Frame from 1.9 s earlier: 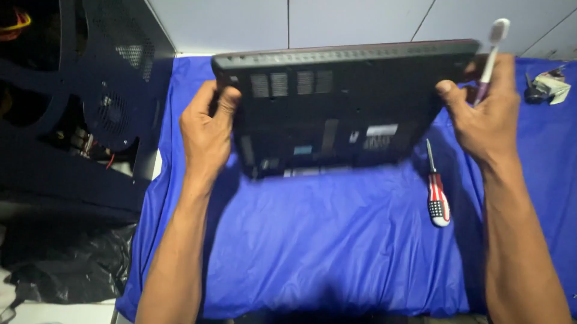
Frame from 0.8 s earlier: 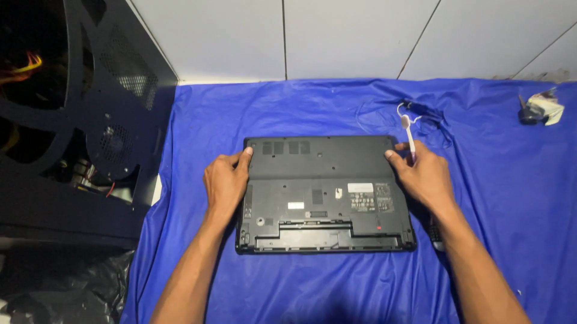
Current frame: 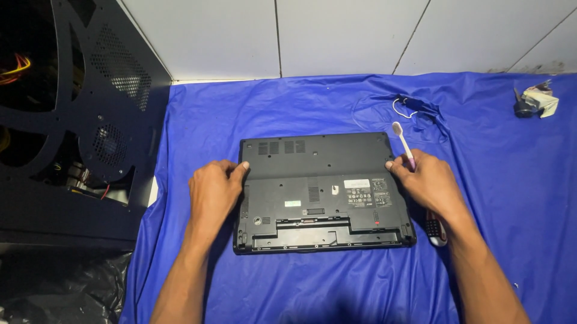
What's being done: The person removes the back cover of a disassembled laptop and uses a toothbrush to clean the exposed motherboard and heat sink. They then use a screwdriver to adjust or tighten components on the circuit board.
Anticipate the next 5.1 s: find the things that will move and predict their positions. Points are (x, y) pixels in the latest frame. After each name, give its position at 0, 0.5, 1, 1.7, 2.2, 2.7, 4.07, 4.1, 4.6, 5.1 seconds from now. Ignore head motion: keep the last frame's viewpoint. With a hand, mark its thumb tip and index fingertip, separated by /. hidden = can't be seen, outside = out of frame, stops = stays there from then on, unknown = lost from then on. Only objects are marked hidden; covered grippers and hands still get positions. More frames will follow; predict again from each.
black laptop back cover: (322, 189) (322, 190) (326, 186) (326, 185) (340, 164) (305, 71) (305, 36) stops
laptop body with motherboard: (323, 241) (323, 241) (323, 241) (323, 241) (323, 241) (323, 241) (323, 241) (323, 241) (316, 199) (321, 169)
white and purple toothbrush: (406, 148) (405, 149) (420, 142) (432, 136) (457, 136) (442, 141) (395, 155) (395, 156) (404, 153) (400, 136)
left hand: (245, 166)/(238, 173) (238, 163)/(236, 167) (239, 166)/(237, 170) (239, 161)/(234, 167) (253, 170)/(251, 140) (218, 70)/(223, 79) (242, 89)/(224, 86) (243, 100)/(228, 99) (249, 166)/(239, 158) (261, 170)/(250, 149)
right hand: (391, 165)/(396, 166) (392, 165)/(396, 171) (397, 158)/(399, 164) (402, 147)/(402, 151) (417, 139)/(423, 140) (445, 120)/(418, 116) (382, 177)/(395, 169) (383, 176)/(396, 168) (388, 173)/(403, 169) (390, 151)/(397, 142)

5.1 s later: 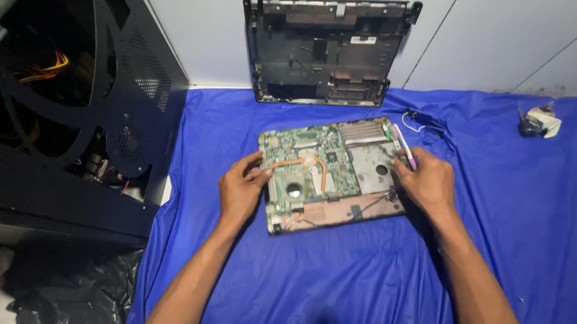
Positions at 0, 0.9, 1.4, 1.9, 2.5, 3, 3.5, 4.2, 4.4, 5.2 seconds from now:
laptop body with motherboard: (332, 176) (331, 188) stops
white and purple toothbrush: (405, 148) (379, 160) (357, 196) (350, 207) (357, 194) (358, 191) (360, 166) (356, 148) (364, 148) (342, 169)
left hand: (272, 174)/(261, 154) (267, 186)/(267, 167) (265, 187)/(266, 175) (268, 191)/(267, 176) (267, 187)/(267, 172) (268, 183)/(265, 172) (270, 177)/(267, 170) (271, 176)/(268, 170) (270, 177)/(267, 170) (263, 176)/(267, 171)
right hand: (395, 162)/(402, 154) (391, 180)/(380, 163) (360, 189)/(374, 194) (351, 197)/(365, 198) (361, 189)/(373, 188) (362, 189)/(372, 188) (374, 168)/(373, 165) (370, 152)/(366, 147) (378, 151)/(374, 147) (365, 177)/(358, 172)

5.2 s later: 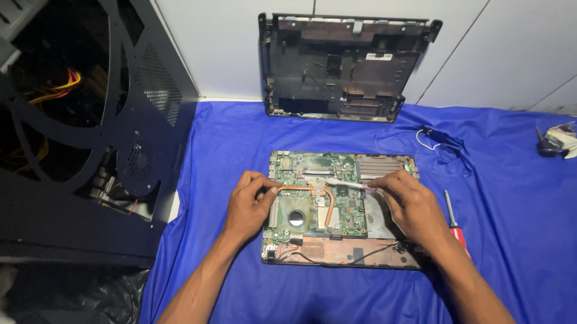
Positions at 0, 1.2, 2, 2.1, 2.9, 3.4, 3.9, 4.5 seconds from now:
white and purple toothbrush: (356, 185) (288, 179) (317, 160) (337, 156) (406, 172) (382, 190) (376, 198) (387, 193)
left hand: (274, 190)/(279, 185) (276, 203)/(267, 181) (279, 203)/(270, 182) (278, 203)/(269, 182) (269, 192)/(267, 186) stops
right hand: (380, 194)/(373, 188) (298, 206)/(292, 196) (338, 169)/(324, 163) (361, 165)/(345, 159) (416, 188)/(423, 178) (401, 192)/(402, 191) (395, 199)/(398, 197) (406, 194)/(411, 192)

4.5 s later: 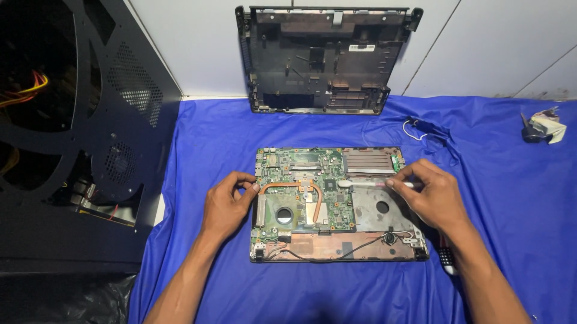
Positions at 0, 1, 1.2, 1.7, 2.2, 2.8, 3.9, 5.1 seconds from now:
white and purple toothbrush: (373, 184) (353, 220) (354, 217) (349, 221) (347, 224) (367, 200) (350, 170) (294, 192)
left hand: (255, 188)/(252, 181) (254, 187)/(252, 180) (254, 187)/(251, 180) (253, 187)/(251, 180) (254, 187)/(252, 179) (254, 187)/(251, 180) (254, 187)/(253, 180) (305, 211)/(301, 202)
right hand: (392, 183)/(397, 181) (363, 201)/(378, 206) (369, 198)/(385, 203) (360, 200)/(375, 207) (358, 201)/(371, 207) (375, 194)/(392, 195) (373, 189)/(359, 178) (318, 221)/(315, 211)

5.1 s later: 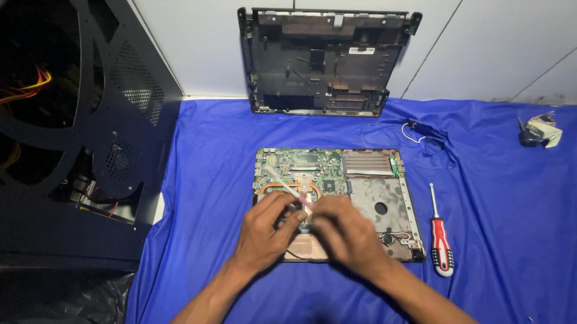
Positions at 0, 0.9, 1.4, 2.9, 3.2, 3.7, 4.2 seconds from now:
white and purple toothbrush: (293, 193) (241, 177) (245, 161) (227, 204) (218, 212) (239, 229) (270, 227)
left hand: (303, 212)/(300, 202) (237, 185)/(227, 186) (240, 167)/(230, 169) (216, 210)/(216, 204) (209, 216)/(207, 211) (227, 229)/(226, 222) (256, 230)/(254, 221)
right hand: (316, 222)/(314, 211) (369, 181)/(385, 155) (367, 181)/(390, 149) (362, 170)/(377, 142) stops

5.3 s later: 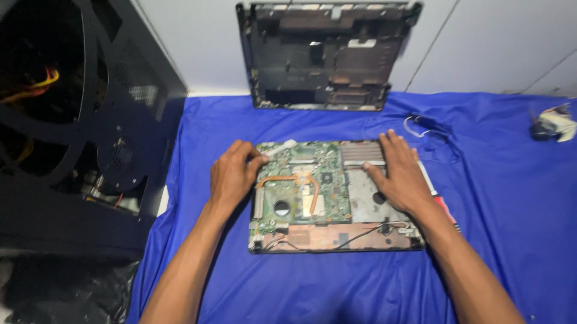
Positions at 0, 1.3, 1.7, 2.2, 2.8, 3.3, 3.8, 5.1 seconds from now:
white and purple toothbrush: (270, 153) (303, 177) (304, 201) (293, 212) (296, 217) (302, 221) (304, 204) (311, 187)
left hand: (266, 160)/(257, 159) (295, 175)/(288, 175) (304, 204)/(295, 204) (278, 217)/(273, 212) (281, 223)/(276, 219) (290, 225)/(283, 219) (293, 212)/(286, 208) (302, 194)/(303, 186)
right hand: (364, 165)/(380, 136) (363, 163)/(381, 135) (364, 165)/(380, 136) (365, 164)/(381, 135) (364, 164)/(381, 135) (364, 164)/(381, 136) (364, 164)/(380, 136) (352, 189)/(333, 183)

